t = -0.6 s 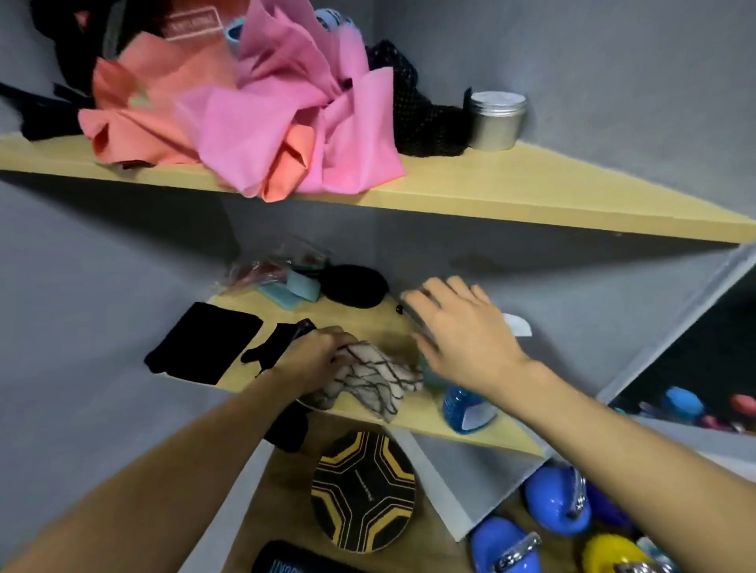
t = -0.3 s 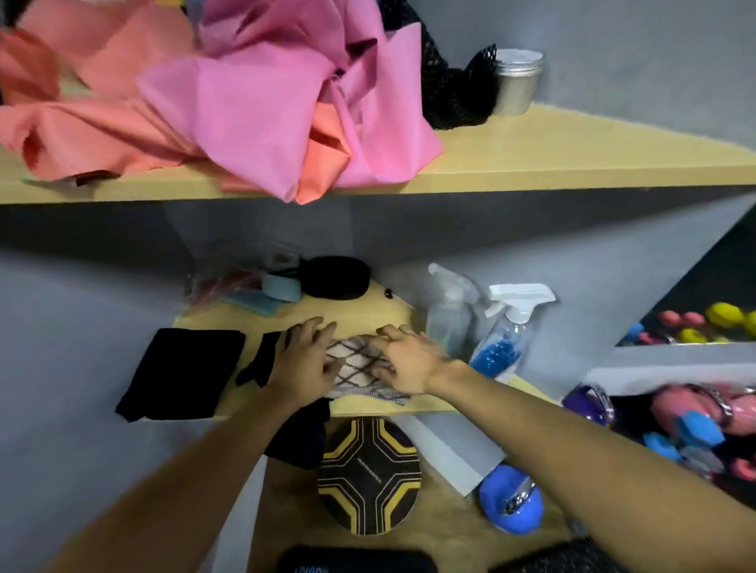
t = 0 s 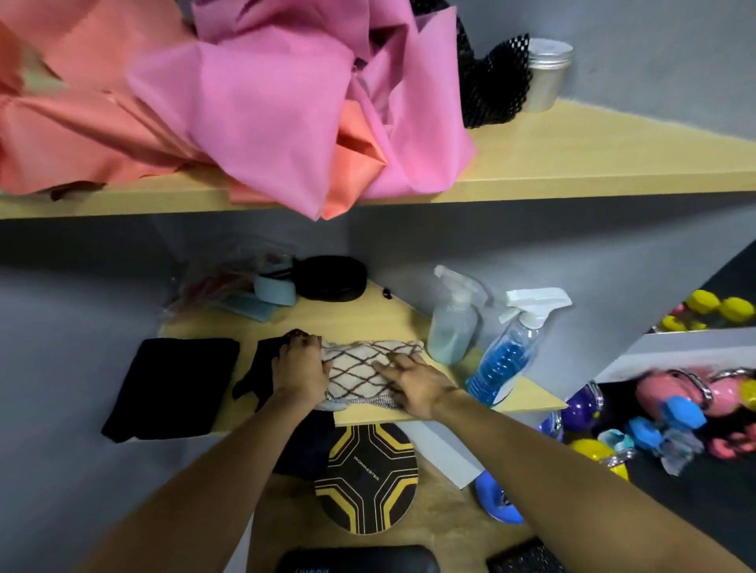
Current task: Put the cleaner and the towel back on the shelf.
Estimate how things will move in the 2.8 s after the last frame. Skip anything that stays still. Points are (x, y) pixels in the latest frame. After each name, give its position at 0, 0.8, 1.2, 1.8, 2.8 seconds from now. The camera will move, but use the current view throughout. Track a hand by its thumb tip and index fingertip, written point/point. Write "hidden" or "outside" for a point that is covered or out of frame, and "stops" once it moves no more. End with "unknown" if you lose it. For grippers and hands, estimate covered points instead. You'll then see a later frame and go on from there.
white towel with dark crisscross pattern: (360, 373) (372, 381) (376, 370) (382, 377) (382, 377)
left hand: (327, 358)/(315, 345) (374, 383)/(367, 345) (373, 369)/(375, 357) (511, 301)/(505, 299) (505, 292)/(513, 314)
right hand: (394, 394)/(375, 358) (375, 388)/(377, 347) (388, 364)/(379, 344) (531, 313)/(526, 280) (539, 308)/(520, 288)

